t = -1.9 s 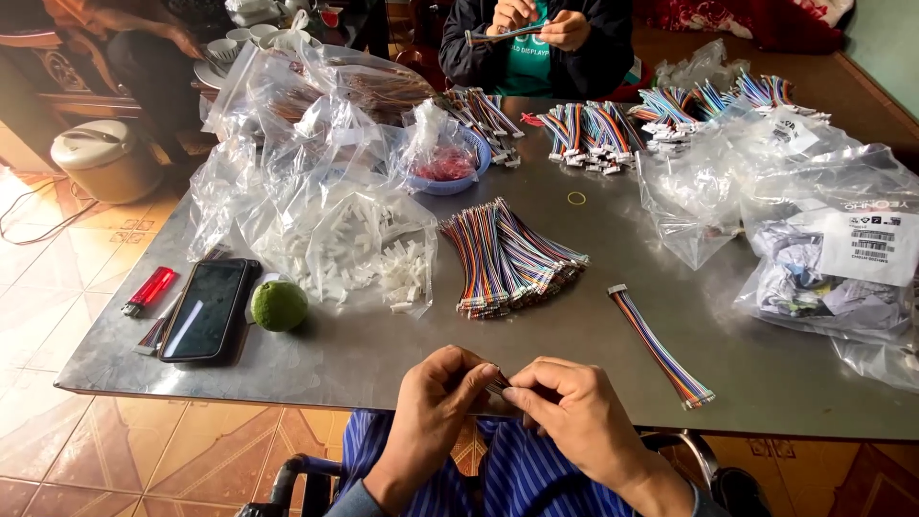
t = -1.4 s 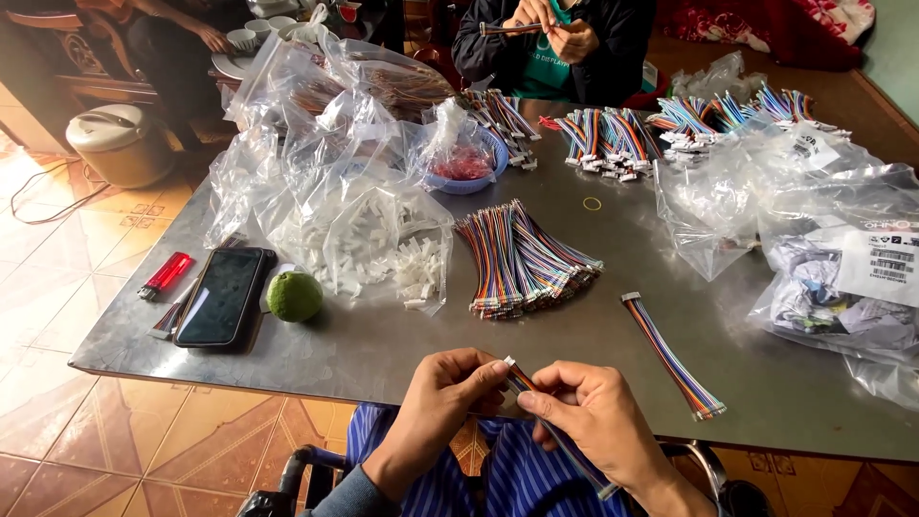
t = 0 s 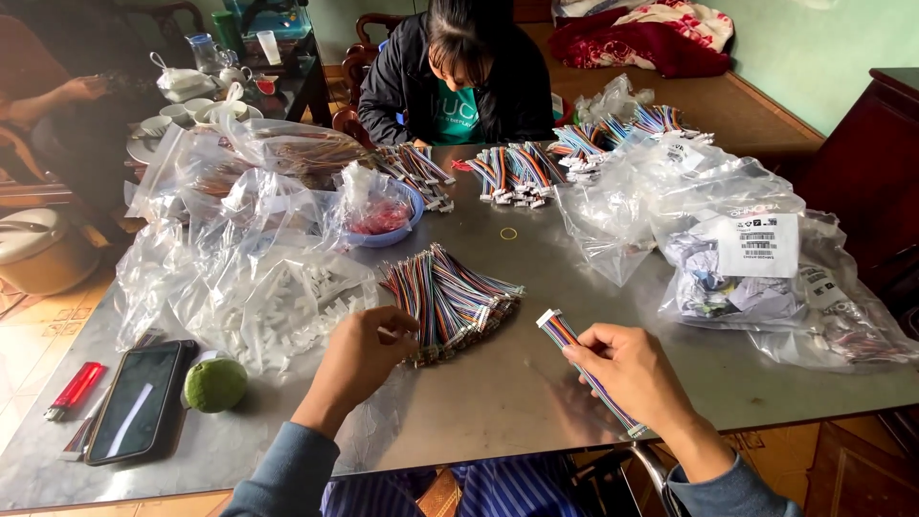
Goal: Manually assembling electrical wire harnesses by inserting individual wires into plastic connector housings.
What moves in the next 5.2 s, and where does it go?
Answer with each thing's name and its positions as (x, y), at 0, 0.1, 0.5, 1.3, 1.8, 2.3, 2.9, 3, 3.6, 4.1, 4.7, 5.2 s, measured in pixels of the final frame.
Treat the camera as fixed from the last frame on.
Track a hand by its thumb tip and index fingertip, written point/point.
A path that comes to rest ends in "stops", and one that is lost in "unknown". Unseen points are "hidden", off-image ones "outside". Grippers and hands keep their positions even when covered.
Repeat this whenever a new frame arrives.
multicolored wire harness: (592, 373) (591, 373) (571, 383) (508, 457) (599, 365) stops
multicolored wire harness: hidden hidden (426, 305) (455, 358) (445, 377) (456, 381) (456, 383) (459, 377) (483, 407) (484, 453) (483, 495) (507, 452)
left hand: (414, 344)/(419, 336) (400, 323)/(406, 310) (422, 364)/(420, 339) (449, 395)/(445, 411) (449, 431)/(422, 409) (448, 433)/(432, 416) (449, 435)/(418, 408) (452, 438)/(423, 411) (472, 481)/(451, 422) (461, 471)/(445, 435) (447, 437)/(439, 451) (399, 394)/(394, 388)
right hand: (568, 350)/(576, 368) (569, 351)/(575, 368) (549, 356)/(552, 374) (462, 413)/(469, 426) (485, 388)/(484, 402) (450, 425)/(458, 434) (466, 419)/(462, 426) (446, 434)/(443, 431) (463, 418)/(466, 416) (458, 418)/(472, 423) (441, 459)/(474, 466) (466, 422)/(477, 430)

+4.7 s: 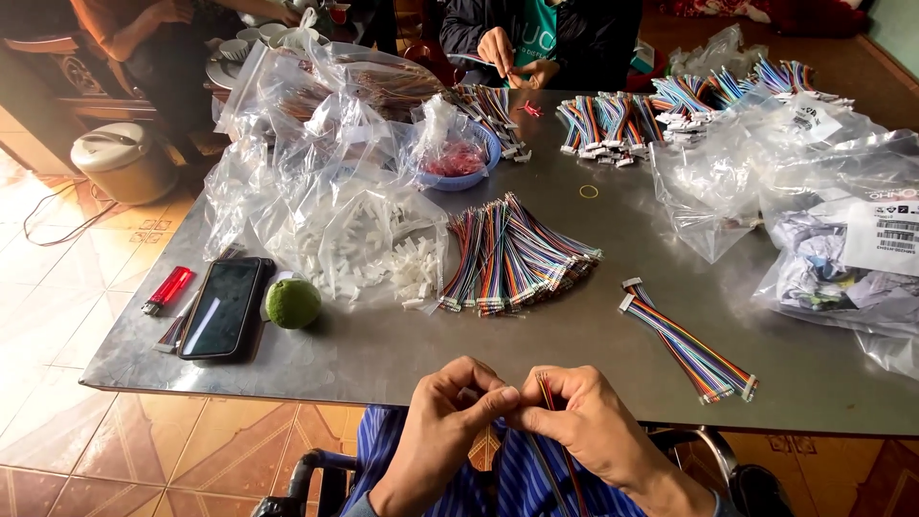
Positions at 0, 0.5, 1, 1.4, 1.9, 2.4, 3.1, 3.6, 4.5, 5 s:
multicolored wire harness: (549, 452) (577, 416) (590, 409) (571, 409) (572, 403) (560, 398) (567, 403) (587, 418) (577, 403) (553, 393)
white plastic connector housing: hidden hidden hidden (496, 355) (501, 361) (501, 361) (507, 368) (513, 370) (511, 366) (507, 356)
left hand: (518, 390)/(507, 402) (469, 341)/(464, 334) (404, 310)/(403, 311) (491, 353)/(485, 344) (503, 367)/(510, 363) (498, 360)/(508, 347) (504, 366)/(514, 353) (510, 378)/(517, 358) (507, 373)/(515, 354) (506, 362)/(510, 380)
right hand: (506, 411)/(541, 423) (535, 379)/(547, 389) (547, 373)/(567, 392) (531, 374)/(539, 386) (530, 366)/(523, 368) (518, 374)/(515, 386) (522, 375)/(531, 396) (526, 381)/(535, 395) (518, 375)/(520, 394) (511, 371)/(509, 388)

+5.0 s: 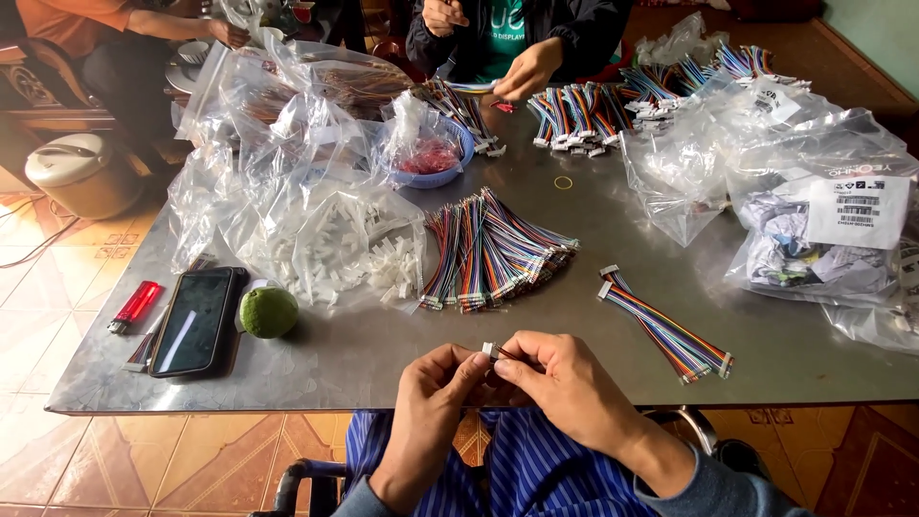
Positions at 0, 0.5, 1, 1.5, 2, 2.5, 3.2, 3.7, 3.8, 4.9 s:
multicolored wire harness: (536, 383) (506, 383) (516, 337) (509, 330) (519, 380) (517, 439) (538, 453) (548, 417) (549, 416) (535, 421)
white plastic connector housing: (488, 350) (493, 353) (500, 260) (492, 260) (507, 306) (452, 379) (468, 372) (479, 368) (484, 365) (473, 376)
left hand: (487, 357)/(492, 374) (490, 362)/(493, 378) (532, 406)/(520, 421) (521, 401)/(511, 414) (536, 451)/(515, 461) (489, 376)/(480, 361) (487, 387)/(479, 397) (481, 368)/(489, 353) (479, 375)/(486, 366) (468, 366)/(476, 359)
right hand: (493, 365)/(492, 382) (495, 369)/(502, 392) (527, 323)/(496, 330) (507, 389)/(506, 388) (520, 351)/(521, 353) (494, 384)/(512, 392) (486, 406)/(513, 413) (495, 366)/(500, 381) (498, 364)/(502, 381) (493, 374)/(493, 386)

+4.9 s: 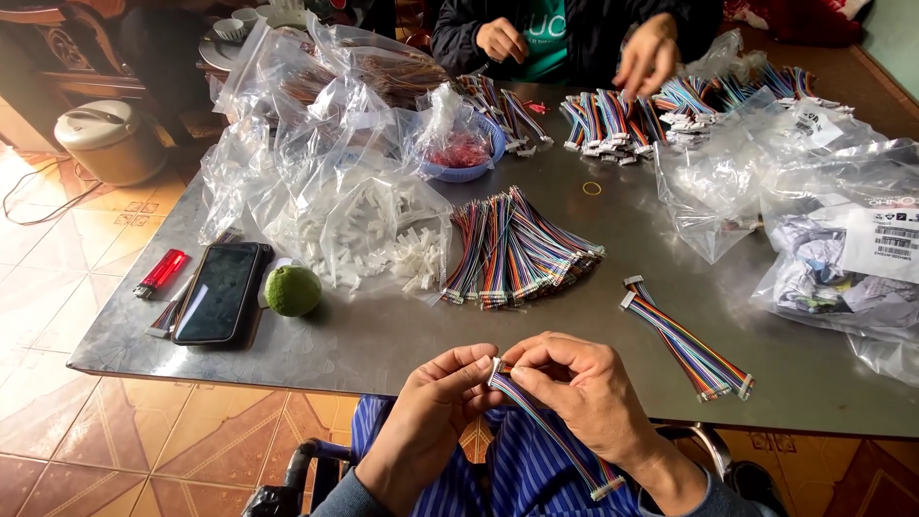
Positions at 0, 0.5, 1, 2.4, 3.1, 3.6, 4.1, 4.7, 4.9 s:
multicolored wire harness: (554, 422) (558, 432) (560, 433) (550, 401) (547, 401) (516, 393) (515, 390) (547, 420) (557, 412)
white plastic connector housing: (494, 372) (497, 372) (504, 368) (498, 362) (500, 362) (506, 362) (509, 358) (494, 355) (496, 353)
left hand: (489, 361)/(497, 355) (493, 362)/(498, 359) (501, 378)/(503, 356) (500, 373)/(501, 351) (500, 372)/(501, 353) (501, 361)/(509, 371) (503, 357)/(504, 374) (493, 344)/(497, 377) (495, 341)/(490, 377)
right hand: (515, 371)/(515, 384) (519, 368)/(517, 383) (524, 368)/(529, 389) (512, 364)/(513, 377) (511, 363)/(511, 378) (510, 370)/(509, 386) (509, 367)/(509, 383) (508, 385)/(518, 403) (520, 374)/(533, 400)

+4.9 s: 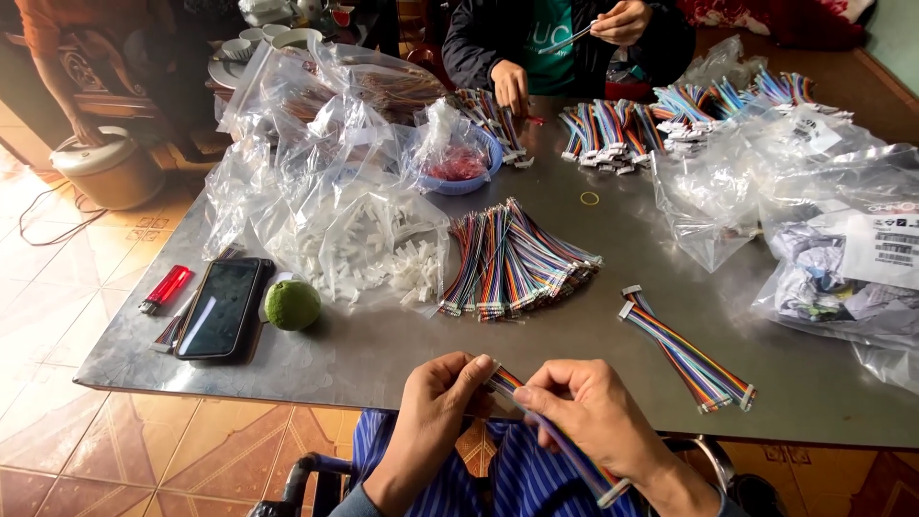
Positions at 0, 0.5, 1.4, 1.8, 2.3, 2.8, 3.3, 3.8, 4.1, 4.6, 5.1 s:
multicolored wire harness: (554, 428) hidden hidden hidden (673, 350) stops
white plastic connector housing: (491, 369) hidden hidden hidden (633, 294) stops
multicolored wire harness: hidden hidden (555, 256) (578, 249) (523, 324) (521, 342) (536, 334) (552, 345) (555, 340) (557, 339) (554, 345)
left hand: (490, 357)/(485, 393) (478, 351)/(465, 308) (551, 500)/(622, 508) (570, 430)/(575, 407) (522, 394)/(517, 406) (510, 390)/(510, 408) (515, 400)/(515, 416) (523, 408)/(520, 423) (518, 402)/(514, 416) (517, 404)/(515, 417) (515, 408)/(522, 425)
right hand: (515, 390)/(528, 416) (591, 289)/(596, 280) (564, 268)/(572, 259) (599, 266)/(588, 245) (529, 384)/(524, 368) (515, 390)/(514, 396) (516, 394)/(511, 375) (518, 397)/(511, 388) (518, 395)/(519, 389) (520, 397)/(520, 393) (523, 401)/(519, 393)

